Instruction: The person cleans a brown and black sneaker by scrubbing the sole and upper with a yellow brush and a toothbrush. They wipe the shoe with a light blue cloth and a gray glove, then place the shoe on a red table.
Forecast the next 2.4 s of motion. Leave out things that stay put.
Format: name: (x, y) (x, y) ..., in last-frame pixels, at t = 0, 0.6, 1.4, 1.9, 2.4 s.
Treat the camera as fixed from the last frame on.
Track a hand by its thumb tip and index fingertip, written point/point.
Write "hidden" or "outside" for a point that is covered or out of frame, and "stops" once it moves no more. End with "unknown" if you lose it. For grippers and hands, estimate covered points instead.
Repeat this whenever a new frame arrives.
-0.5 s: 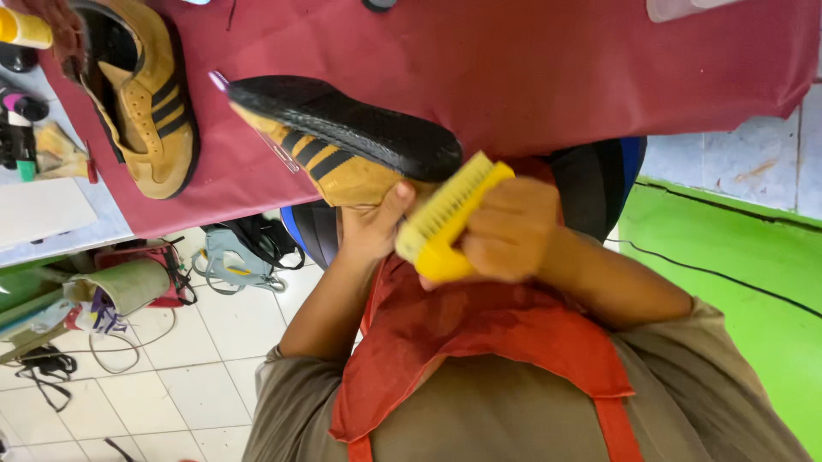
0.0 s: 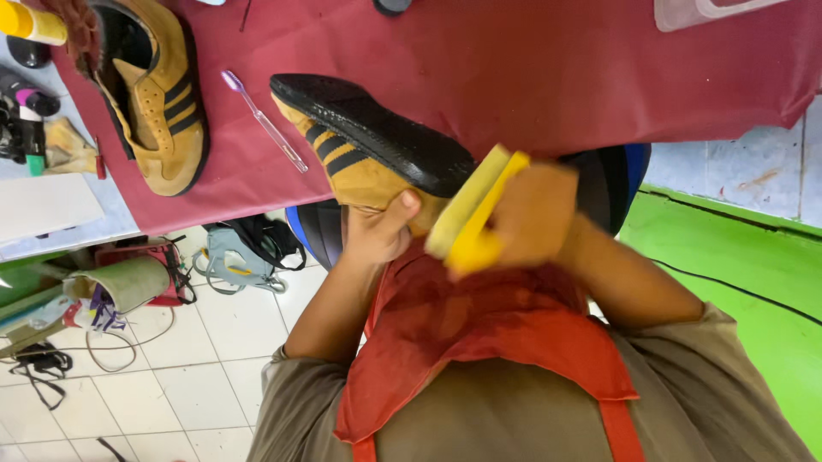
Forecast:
brown and black sneaker: (372, 144) (373, 158) (349, 176) (222, 284) (161, 274)
yellow scrub brush: (478, 212) (526, 169) (495, 77) (474, 66) hidden
light blue cloth: hidden hidden hidden (177, 3) outside
left hand: (414, 210)/(405, 171) (419, 210)/(413, 174) (345, 200)/(343, 165) (209, 341)/(228, 293) (197, 322)/(206, 303)
right hand: (487, 209)/(543, 189) (503, 229)/(557, 203) (517, 98)/(528, 117) (255, 16)/(260, 2) outside

